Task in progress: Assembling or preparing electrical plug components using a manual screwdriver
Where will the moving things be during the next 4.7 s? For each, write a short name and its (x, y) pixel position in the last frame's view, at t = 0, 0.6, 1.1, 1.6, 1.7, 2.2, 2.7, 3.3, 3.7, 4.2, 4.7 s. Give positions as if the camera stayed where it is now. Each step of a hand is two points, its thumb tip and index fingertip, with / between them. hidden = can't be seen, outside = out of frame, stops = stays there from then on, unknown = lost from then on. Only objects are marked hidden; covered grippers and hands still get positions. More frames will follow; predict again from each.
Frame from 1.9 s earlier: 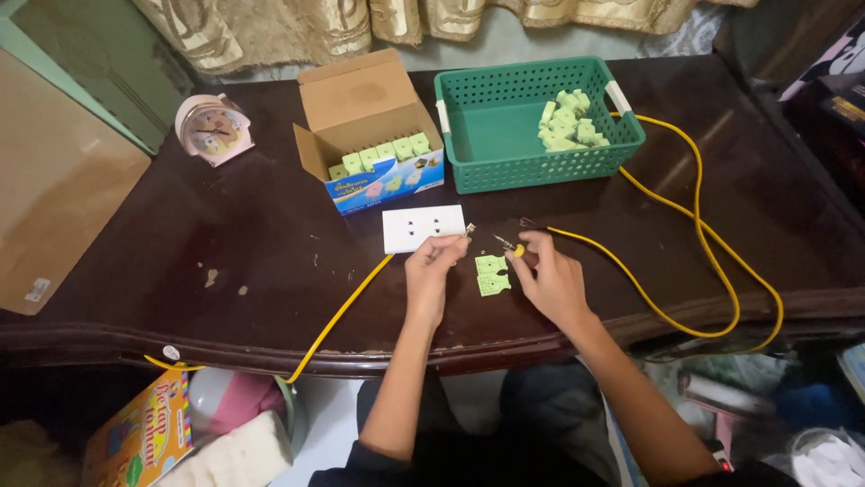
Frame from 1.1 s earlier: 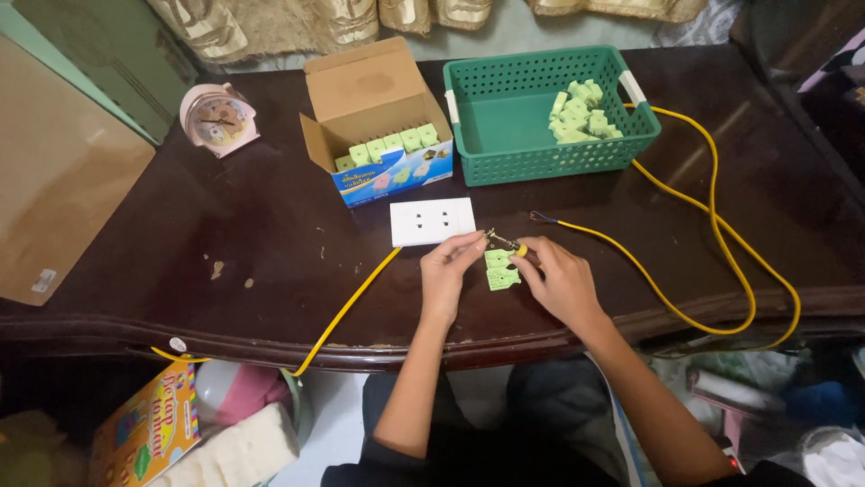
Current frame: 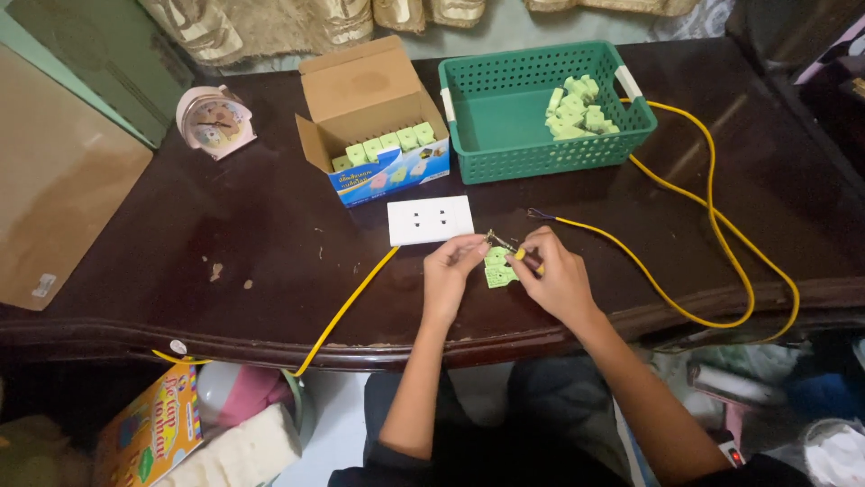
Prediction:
red and yellow screwdriver: (522, 254) (517, 242) (521, 253) (514, 242) (512, 241) (521, 252) (514, 243) (519, 251) (516, 242) (518, 253) (508, 243)
right hand: (512, 260)/(527, 247) (514, 247)/(513, 234) (510, 257)/(523, 242) (514, 246)/(513, 232) (513, 248)/(513, 231) (508, 257)/(522, 244) (510, 249)/(512, 235) (508, 256)/(521, 246) (512, 247)/(513, 236) (507, 259)/(520, 246) (515, 247)/(513, 246)

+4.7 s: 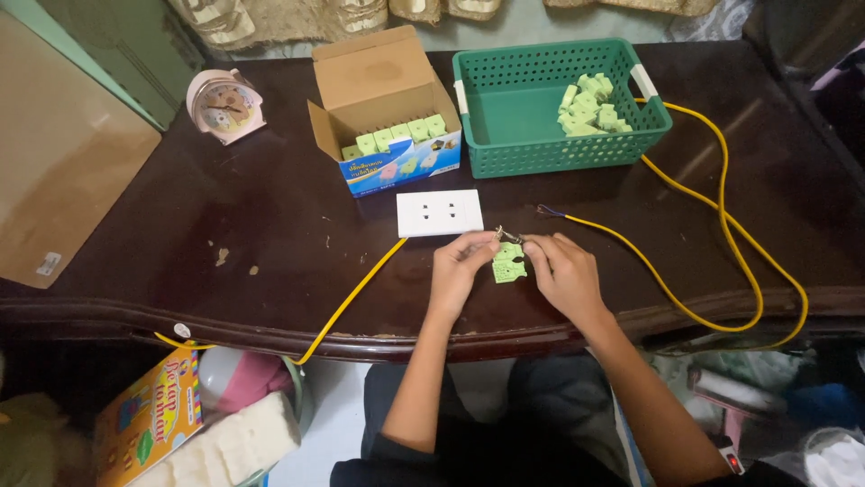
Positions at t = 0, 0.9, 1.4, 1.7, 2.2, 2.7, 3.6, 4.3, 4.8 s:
red and yellow screwdriver: (519, 239) (519, 247) (554, 222) (549, 224) (551, 230) (523, 247) (523, 256) (526, 251) (527, 260)
brass plug pin: (499, 233) (498, 235) (495, 249) (498, 266) stops
brass plug pin: hidden hidden hidden hidden hidden (469, 246) (489, 237) stops
left hand: (500, 246)/(498, 234) (500, 247)/(498, 236) (492, 255)/(491, 244) (491, 267)/(498, 265) (483, 265)/(486, 257) (463, 251)/(461, 256) (485, 246)/(479, 236) (492, 250)/(488, 239) (492, 252)/(490, 241)
right hand: (526, 244)/(523, 242) (526, 244)/(523, 261) (553, 223)/(543, 231) (552, 226)/(542, 233) (541, 237)/(546, 229) (515, 259)/(517, 239) (516, 266)/(525, 251) (521, 258)/(521, 237) (516, 266)/(529, 253)

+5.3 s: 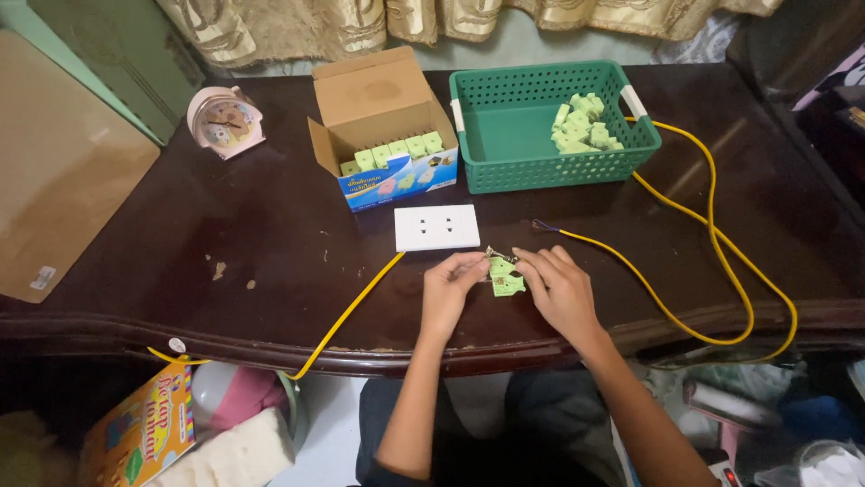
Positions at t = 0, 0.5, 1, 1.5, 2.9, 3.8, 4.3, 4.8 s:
right hand: (517, 265)/(513, 255) (514, 280)/(525, 264) (519, 267)/(514, 256) (515, 280)/(524, 267) (519, 268)/(516, 260) (517, 272)/(516, 265) (511, 282)/(522, 268) (517, 278)/(516, 275)

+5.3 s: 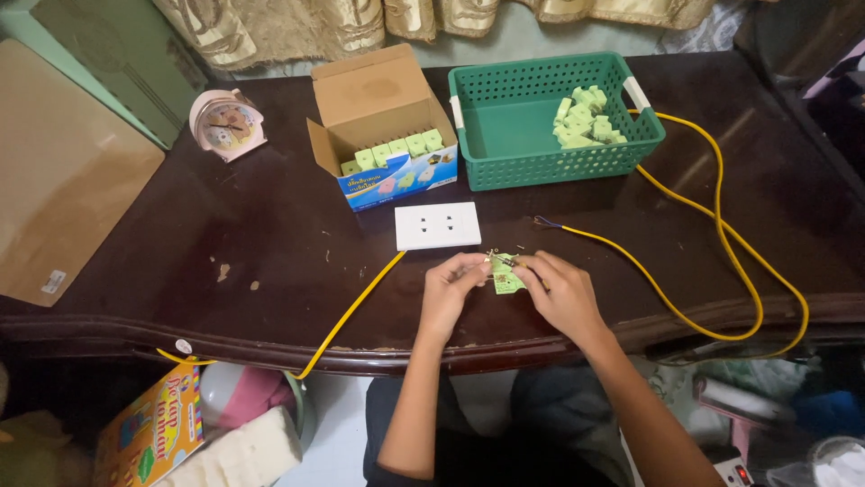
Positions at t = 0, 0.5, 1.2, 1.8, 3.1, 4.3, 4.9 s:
red and yellow screwdriver: (516, 264) (524, 273) (519, 270) (547, 254) (577, 281) stops
brass plug pin: (497, 279) (497, 279) (497, 279) hidden (482, 273) (508, 249) (498, 238)
brass plug pin: (489, 256) (493, 256) (494, 256) (501, 283) (482, 279) (502, 255) (488, 239)
left hand: (490, 268)/(490, 259) (491, 270)/(491, 260) (491, 269)/(494, 259) (496, 289)/(503, 285) (495, 283)/(485, 258) (493, 269)/(486, 275) (493, 258)/(490, 254)
right hand: (516, 270)/(516, 265) (511, 280)/(519, 267) (520, 273)/(520, 274) (531, 259)/(548, 252) (509, 281)/(506, 270) (524, 262)/(522, 256) (510, 253)/(501, 243)

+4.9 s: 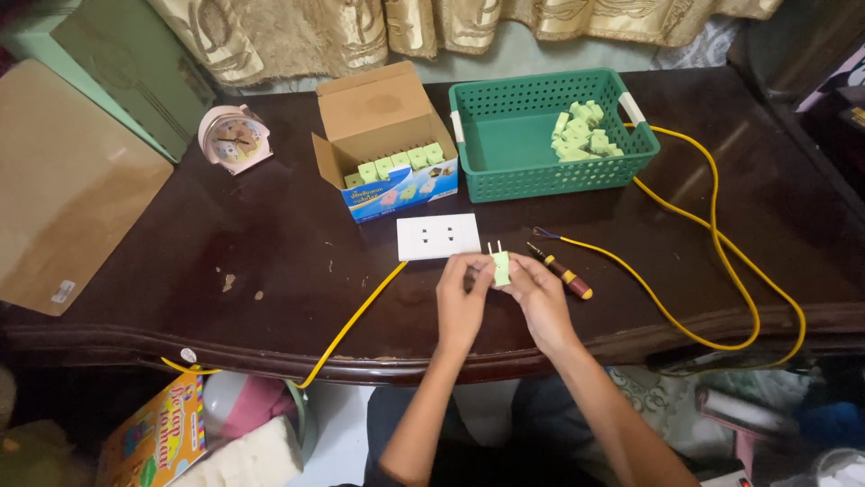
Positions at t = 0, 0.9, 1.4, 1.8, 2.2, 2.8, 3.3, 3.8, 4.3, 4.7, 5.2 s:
red and yellow screwdriver: (557, 268) (557, 268) (557, 268) (557, 268) (557, 268) (557, 268) (557, 268) (557, 268) (526, 264) (511, 271) (513, 277)
light green plug housing: (500, 269) (491, 244) (489, 239) (488, 240) (491, 241) (494, 247) (498, 248) (499, 249) (488, 246) (489, 247) (496, 251)
brass plug pin: (499, 248) (495, 223) (492, 221) (492, 222) (496, 224) (503, 226) (505, 228) (506, 229) (493, 227) (496, 228) hidden
brass plug pin: (489, 249) (488, 223) (487, 221) (487, 222) (489, 224) (494, 225) (498, 228) (497, 229) (486, 227) (489, 228) hidden
left hand: (494, 267)/(491, 263) (493, 251)/(490, 242) (491, 249)/(486, 238) (491, 250)/(485, 238) (492, 251)/(489, 240) (491, 250)/(500, 245) (491, 252)/(500, 250) (493, 254)/(501, 250) (486, 255)/(488, 243) (487, 257)/(487, 244) (492, 263)/(492, 249)
right hand: (511, 263)/(502, 253) (525, 262)/(531, 254) (520, 255)/(529, 258) (517, 263)/(521, 256) (515, 252)/(515, 251) (500, 246)/(499, 244) (501, 248)/(507, 225) (507, 246)/(521, 221) (534, 273)/(537, 258) (516, 273)/(525, 261) (515, 283)/(530, 267)

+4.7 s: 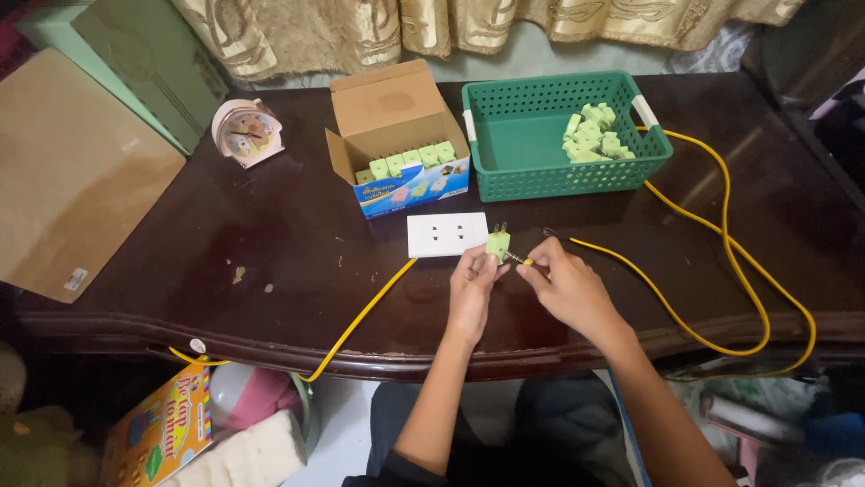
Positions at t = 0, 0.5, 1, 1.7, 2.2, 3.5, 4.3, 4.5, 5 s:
red and yellow screwdriver: (527, 262) (529, 269) (538, 266) (534, 267) (536, 265) (534, 273) (521, 271) (522, 279) (532, 284)
right hand: (524, 271)/(533, 260) (523, 282)/(538, 266) (521, 275)/(537, 261) (522, 283)/(541, 265) (516, 273)/(530, 259) (521, 280)/(528, 279) (518, 273)/(526, 280) (522, 261)/(521, 290) (521, 270)/(519, 287)

